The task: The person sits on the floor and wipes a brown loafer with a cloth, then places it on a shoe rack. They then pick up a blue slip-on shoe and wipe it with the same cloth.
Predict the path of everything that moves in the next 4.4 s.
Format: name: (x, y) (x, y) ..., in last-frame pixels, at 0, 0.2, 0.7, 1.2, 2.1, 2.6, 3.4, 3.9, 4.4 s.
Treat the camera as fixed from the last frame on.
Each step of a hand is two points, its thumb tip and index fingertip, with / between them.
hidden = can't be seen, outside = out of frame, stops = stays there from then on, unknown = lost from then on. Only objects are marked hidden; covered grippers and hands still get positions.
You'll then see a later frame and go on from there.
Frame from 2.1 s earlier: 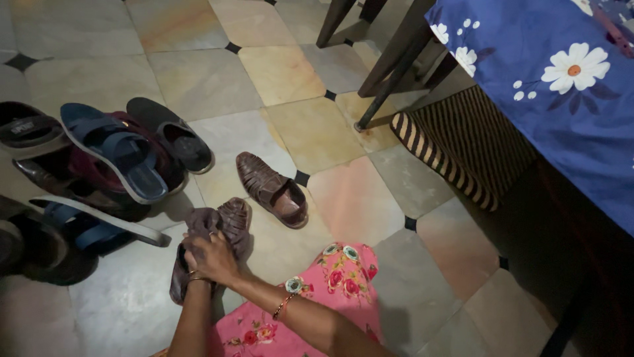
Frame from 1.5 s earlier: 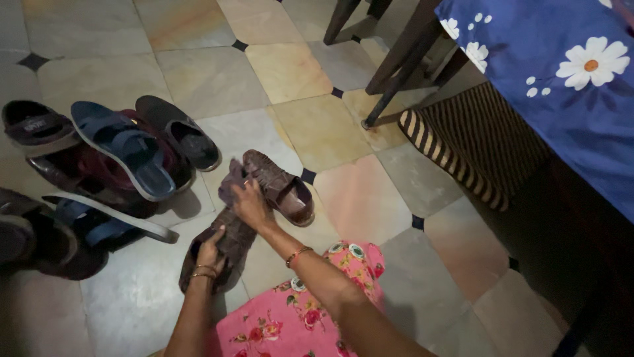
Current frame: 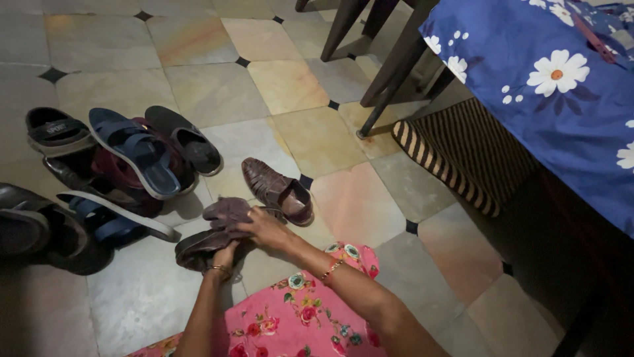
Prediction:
brown woven loafer: (220, 243) (223, 238) (227, 234) (230, 238) (221, 241) (227, 237) (215, 243) (231, 234) (227, 237)
grey-purple wiping cloth: (230, 214) (244, 202) (186, 219) (183, 233) (233, 202) (160, 244) (234, 202) (181, 219) (210, 213)
left hand: (240, 234)/(239, 232) (241, 228)/(234, 237) (229, 227)/(222, 229) (237, 238)/(217, 230) (236, 230)/(229, 233) (237, 233)/(216, 228) (232, 232)/(224, 247) (232, 240)/(225, 228) (229, 234)/(228, 232)
right hand: (250, 239)/(231, 227) (261, 228)/(238, 208) (202, 245)/(182, 233) (203, 253)/(185, 249) (241, 228)/(230, 202) (182, 267)/(159, 265) (256, 229)/(230, 214) (195, 247)/(177, 242) (228, 237)/(214, 231)

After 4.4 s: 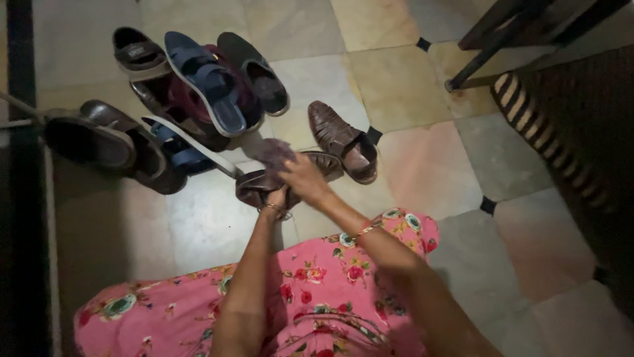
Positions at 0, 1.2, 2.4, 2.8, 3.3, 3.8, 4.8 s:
grey-purple wiping cloth: (273, 156) (270, 150) (291, 149) (272, 134) (279, 149) (288, 157) (283, 160)
left hand: (290, 178)/(289, 174) (258, 167)/(279, 183) (274, 173)/(281, 172) (265, 171)/(274, 184) (270, 164)/(285, 174) (268, 162)/(284, 168) (264, 164)/(284, 170)
right hand: (288, 182)/(276, 174) (277, 167)/(271, 152) (287, 174)/(290, 165) (280, 148)/(275, 135) (283, 171)/(279, 160) (287, 184)/(284, 164) (279, 183)/(281, 166)

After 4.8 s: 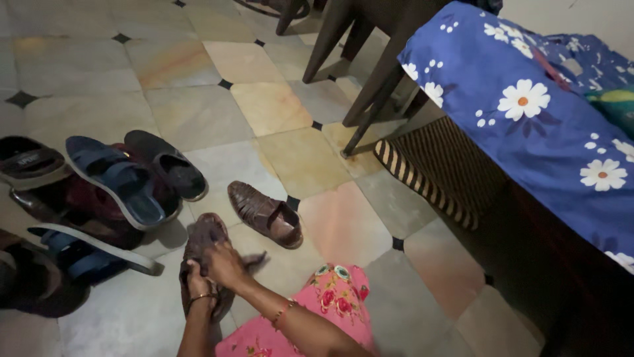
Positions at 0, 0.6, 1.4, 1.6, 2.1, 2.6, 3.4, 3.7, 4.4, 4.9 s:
grey-purple wiping cloth: (208, 244) (209, 228) (221, 238) (226, 247) (211, 216) (237, 229) (212, 265) (214, 270) (195, 213) (205, 254)
left hand: (187, 252)/(210, 254) (188, 258)/(201, 262) (184, 258)/(198, 262) (184, 257)/(200, 263) (222, 255)/(213, 274) (235, 258)/(220, 279) (186, 253)/(198, 244) (193, 252)/(206, 248) (188, 252)/(201, 248) (182, 250)/(196, 246)
right hand: (207, 269)/(206, 251) (201, 245)/(197, 226) (220, 255)/(221, 238) (229, 271)/(224, 247) (210, 233)/(203, 217) (233, 240)/(237, 234) (213, 296)/(211, 275) (209, 297)/(206, 271) (186, 217)/(196, 212) (216, 274)/(207, 247)

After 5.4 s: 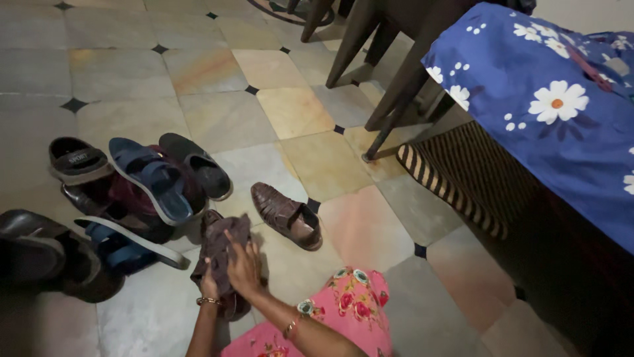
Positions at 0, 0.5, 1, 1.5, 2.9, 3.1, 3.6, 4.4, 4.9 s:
brown woven loafer: (222, 265) (219, 266) (221, 268) (220, 265) (212, 262) (196, 263) (207, 273) (213, 266) (208, 273)
grey-purple wiping cloth: (229, 244) (208, 207) (226, 239) (234, 257) (236, 273) (239, 277) (229, 233) (185, 287) (235, 241)
left hand: (207, 253)/(220, 256) (206, 252)/(221, 258) (206, 254)/(216, 248) (206, 253)/(220, 252) (196, 253)/(208, 251) (216, 259)/(209, 265) (232, 276)/(217, 271) (220, 277)/(203, 275) (230, 278)/(223, 281)
right hand: (228, 253)/(228, 230) (204, 204)/(210, 201) (233, 264)/(231, 236) (240, 280)/(237, 252) (238, 293)/(236, 266) (251, 265)/(251, 256) (249, 251)/(233, 229) (177, 315)/(159, 314) (254, 254)/(235, 244)

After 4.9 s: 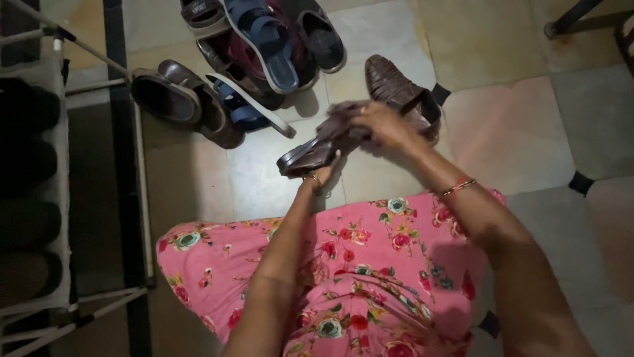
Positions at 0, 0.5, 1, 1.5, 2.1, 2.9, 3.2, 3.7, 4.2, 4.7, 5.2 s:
grey-purple wiping cloth: (347, 121) (294, 151) (287, 155) (349, 111) (294, 153) (346, 93) (329, 127) (316, 113) (317, 109) (325, 128) (328, 87)
left hand: (343, 155)/(338, 155) (339, 152)/(339, 138) (341, 151)/(332, 147) (341, 149)/(329, 145) (341, 149)/(307, 141) (336, 142)/(330, 151) (320, 137)/(331, 127) (310, 136)/(330, 125) (311, 137)/(333, 129) (312, 139)/(333, 128) (317, 137)/(340, 129)
right hand: (365, 140)/(346, 124) (309, 160)/(291, 153) (306, 164)/(296, 160) (363, 136)/(350, 115) (275, 179)/(271, 176) (359, 120)/(344, 96) (334, 154)/(324, 131) (327, 130)/(317, 113) (328, 118)/(324, 101) (326, 158)/(323, 135) (338, 95)/(335, 78)

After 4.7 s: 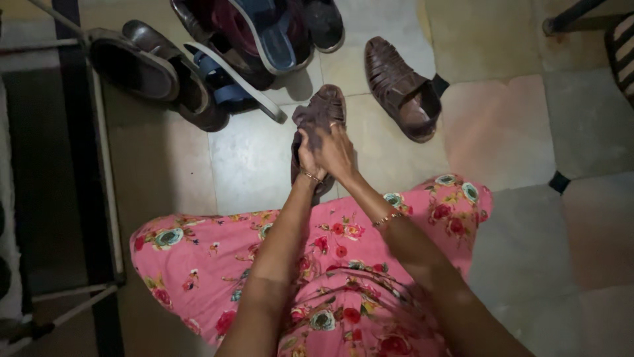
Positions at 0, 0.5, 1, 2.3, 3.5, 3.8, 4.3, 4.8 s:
brown woven loafer: (319, 140) (320, 134) (320, 139) (318, 142) (316, 126) (319, 127) stops
grey-purple wiping cloth: (316, 118) (319, 73) (321, 119) (352, 121) (336, 154) (341, 109) (321, 74) (340, 151)
left hand: (300, 129)/(322, 118) (305, 127)/(330, 120) (300, 129)/(326, 123) (341, 146)/(330, 147) (314, 127)/(329, 128) (319, 129)/(331, 130) (322, 127)/(333, 132) (322, 124)/(334, 128)
right hand: (316, 150)/(314, 126) (329, 82)/(327, 64) (321, 151)/(319, 136) (355, 136)/(359, 125) (331, 171)/(335, 141) (330, 111)/(336, 86) (319, 82)/(317, 63) (339, 168)/(344, 139)

